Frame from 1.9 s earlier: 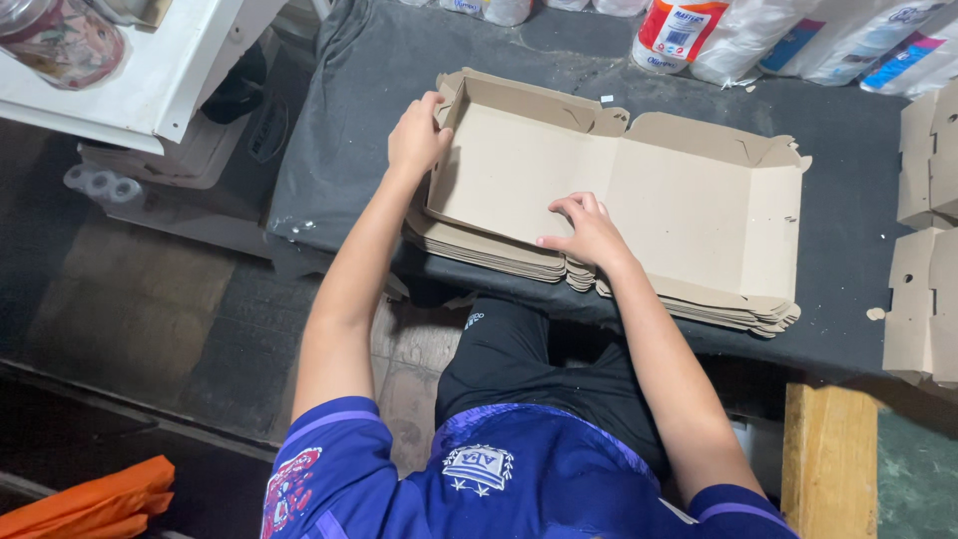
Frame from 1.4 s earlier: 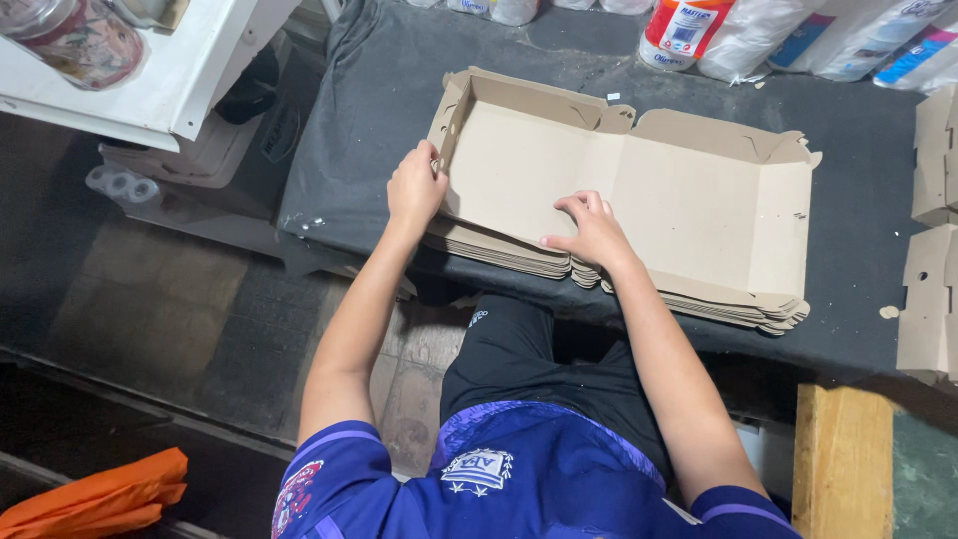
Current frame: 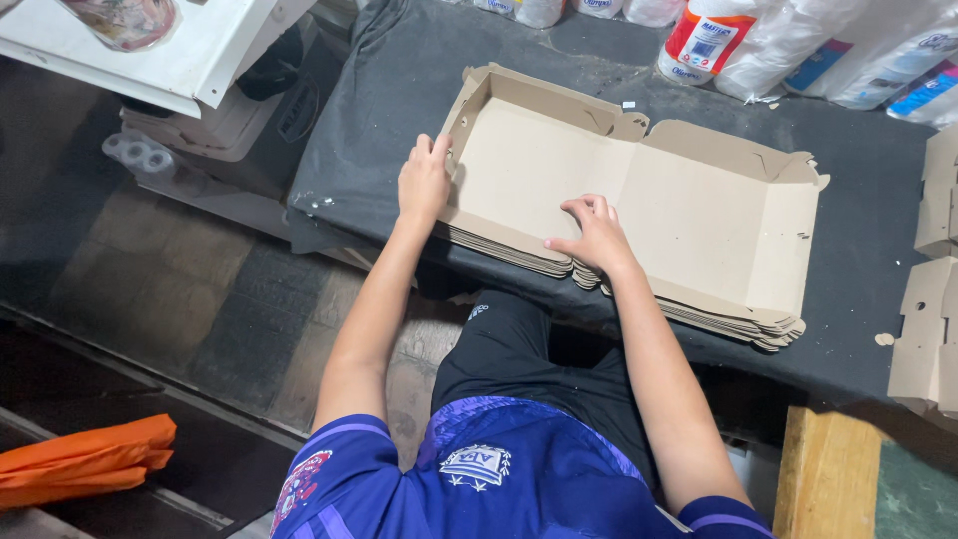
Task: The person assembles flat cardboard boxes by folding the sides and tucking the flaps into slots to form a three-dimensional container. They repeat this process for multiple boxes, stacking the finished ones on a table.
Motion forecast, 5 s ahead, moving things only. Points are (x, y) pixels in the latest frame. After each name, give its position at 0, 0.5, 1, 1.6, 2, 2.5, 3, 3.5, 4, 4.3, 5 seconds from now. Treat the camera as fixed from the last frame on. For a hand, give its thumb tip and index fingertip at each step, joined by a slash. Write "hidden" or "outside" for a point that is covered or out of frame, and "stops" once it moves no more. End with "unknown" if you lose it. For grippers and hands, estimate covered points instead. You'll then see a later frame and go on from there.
brown cardboard clamshell box: hidden hidden hidden outside outside outside outside outside outside outside (702, 151)
left hand: (439, 166)/(445, 148) (444, 164)/(444, 167) (516, 170)/(501, 143) (519, 170)/(506, 143) (556, 190)/(559, 174) (673, 277)/(682, 262) (688, 327)/(706, 305) (681, 335)/(704, 312) (676, 321)/(695, 296) (675, 309)/(697, 279) (693, 193)/(684, 119)
right hand: (543, 245)/(563, 209) (545, 247)/(563, 209) (550, 244)/(560, 211) (575, 230)/(572, 216) (674, 246)/(677, 229) outside outside outside outside outside (707, 224)/(785, 179)

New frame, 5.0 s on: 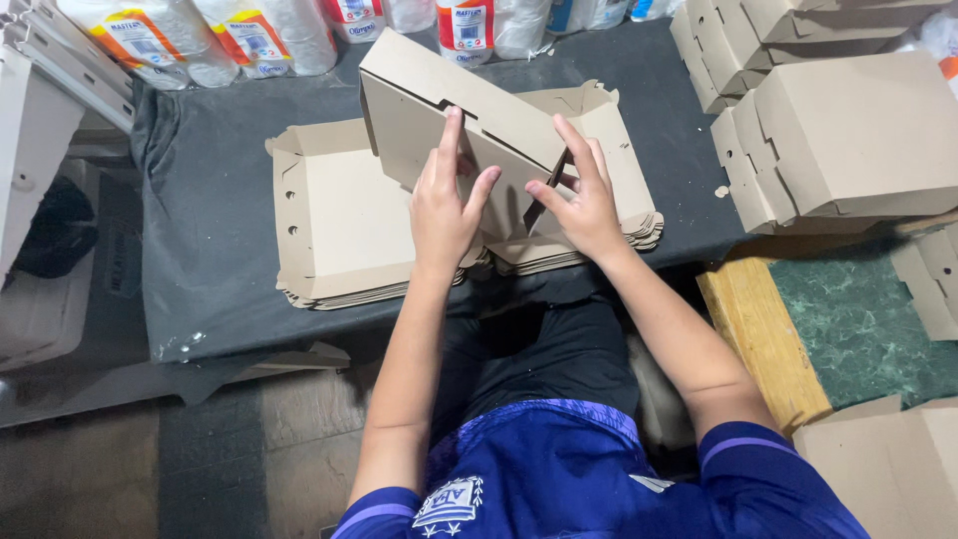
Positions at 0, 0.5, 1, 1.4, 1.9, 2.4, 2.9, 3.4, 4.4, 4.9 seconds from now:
brown cardboard clamshell box: (464, 138) (453, 149) (466, 149) (451, 165) (441, 186) (437, 178) (439, 168) (444, 160) (456, 149) (453, 148)
left hand: (497, 167)/(452, 111) (471, 168)/(439, 130) (378, 194)/(367, 145) (354, 232)/(322, 185) (349, 231)/(318, 214) (565, 230)/(567, 207) (563, 214)/(567, 211) (571, 216)/(572, 203) (542, 89)/(552, 83) (550, 88)/(549, 93)
right hand: (527, 185)/(562, 119) (530, 173)/(540, 124) (598, 119)/(604, 99) (639, 120)/(633, 118) (611, 176)/(614, 174) (596, 205)/(600, 202) (594, 209)/(599, 204) (612, 208)/(603, 202) (621, 219)/(611, 208) (622, 218)/(609, 205)

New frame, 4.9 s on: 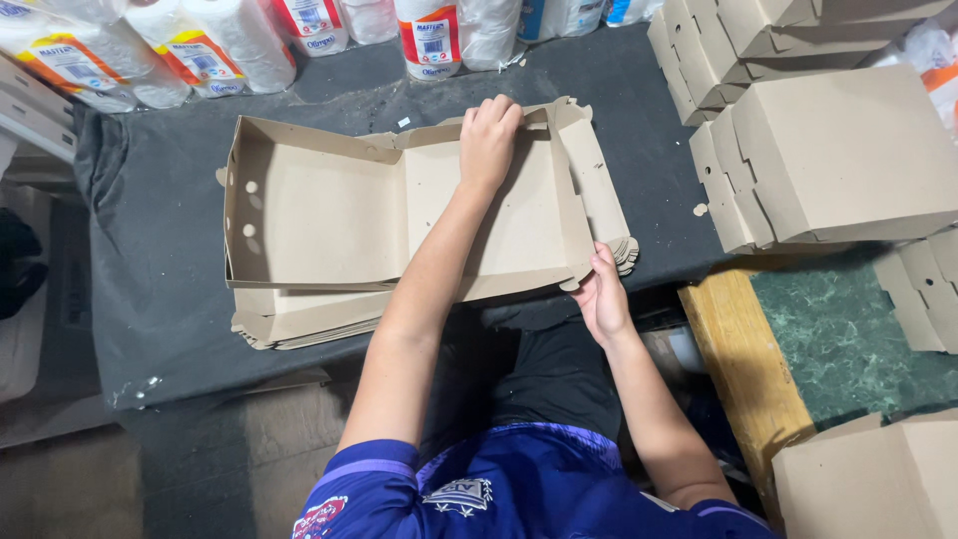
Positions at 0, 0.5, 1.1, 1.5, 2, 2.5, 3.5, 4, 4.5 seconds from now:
brown cardboard clamshell box: (404, 204) (404, 203) (403, 199) (403, 198) (404, 200) (402, 199) (389, 205) stops
left hand: (515, 120)/(514, 126) (527, 121)/(520, 128) (528, 119)/(523, 120) (532, 132)/(528, 131) (529, 136)/(526, 133) (528, 139)/(536, 118) (370, 273)/(372, 270) (377, 284)/(379, 280) (378, 279)/(376, 272)
right hand: (593, 257)/(580, 242) (596, 254)/(584, 239) (596, 246)/(585, 231) (596, 250)/(586, 231) (594, 256)/(587, 235) (598, 251)/(591, 231) (561, 244)/(571, 213) (556, 244)/(572, 228) (466, 260)/(475, 256)

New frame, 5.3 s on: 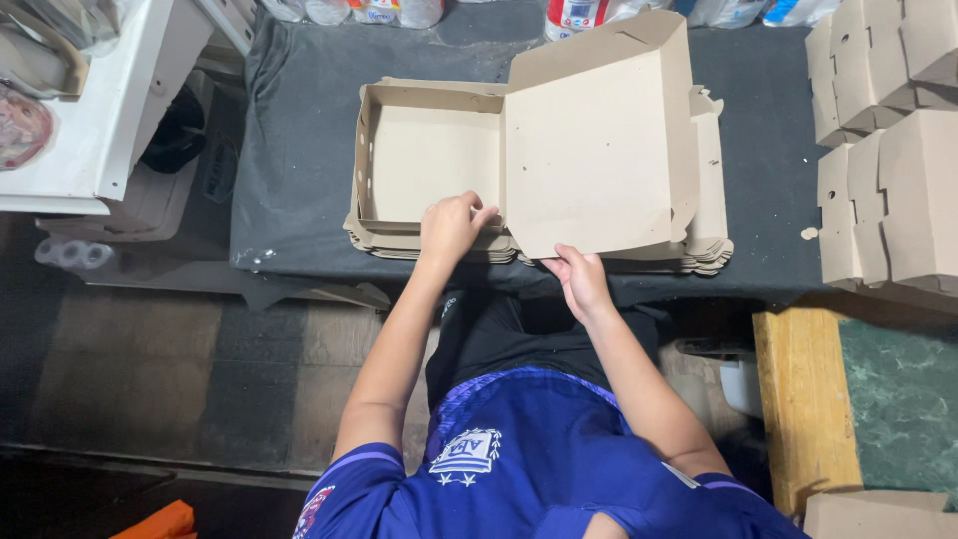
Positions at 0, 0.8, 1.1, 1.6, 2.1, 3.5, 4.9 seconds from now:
brown cardboard clamshell box: (509, 157) (529, 158) (530, 159) (526, 161) (527, 162) (541, 165) (548, 165)
left hand: (493, 209)/(477, 211) (493, 111)/(499, 105) (484, 117)/(497, 106) (487, 112)/(497, 108) (500, 100)/(504, 103) (489, 119)/(489, 87) (372, 116)/(378, 110)
right hand: (556, 246)/(561, 232) (575, 252)/(564, 243) (577, 251)/(565, 245) (576, 249)/(565, 236) (580, 247)/(565, 240) (599, 247)/(568, 257) (476, 219)/(477, 202)

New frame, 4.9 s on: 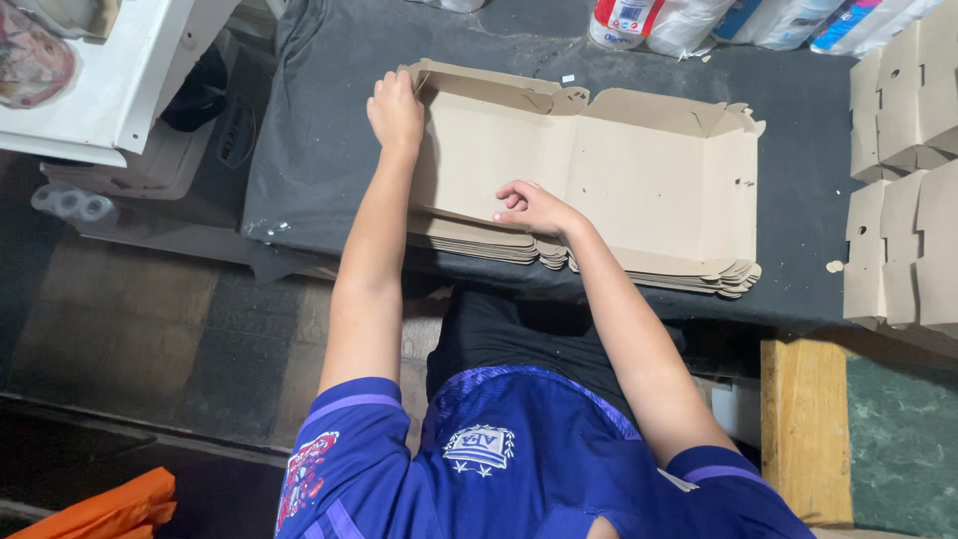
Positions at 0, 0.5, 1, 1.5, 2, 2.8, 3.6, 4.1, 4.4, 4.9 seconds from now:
left hand: (399, 100)/(406, 95) (408, 99)/(410, 85) (388, 161)/(390, 151) (384, 161)/(390, 152) (393, 153)/(394, 144) (389, 164)/(389, 167) (398, 169)/(394, 167) (396, 160)/(390, 159) (391, 160)/(394, 152) (381, 129)/(388, 126)
right hand: (495, 218)/(497, 201) (493, 223)/(493, 199) (491, 230)/(492, 197) (490, 232)/(493, 197) (491, 231)/(494, 196) (490, 232)/(493, 196) (492, 230)/(495, 196) (491, 227)/(493, 196) (491, 227)/(493, 196) (488, 243)/(486, 198)

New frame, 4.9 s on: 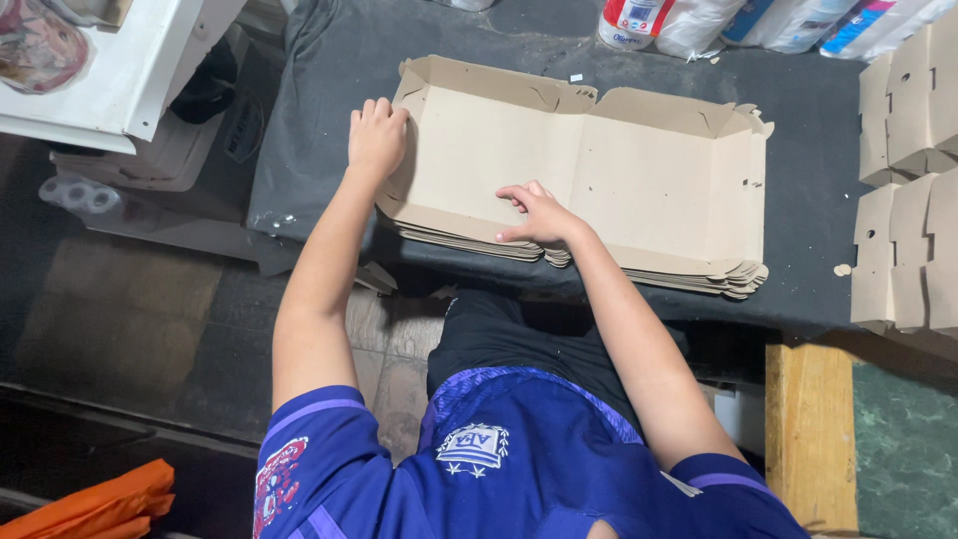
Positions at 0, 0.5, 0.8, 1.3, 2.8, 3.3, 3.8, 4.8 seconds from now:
brown cardboard clamshell box: (943, 252) (943, 252) (943, 252) (943, 252) outside outside (866, 208) (688, 170)
left hand: (392, 126)/(400, 123) (452, 155)/(407, 134) (451, 161)/(411, 138) (472, 175)/(462, 151) (705, 311)/(735, 279) (724, 293)/(750, 261) (733, 266)/(760, 205) (624, 204)/(613, 152)
right hand: (497, 242)/(496, 197) (495, 243)/(496, 197) (495, 243)/(496, 208) (538, 213)/(538, 201) (956, 326)/outside outside (799, 271)/(871, 242) (706, 203)/(717, 159)

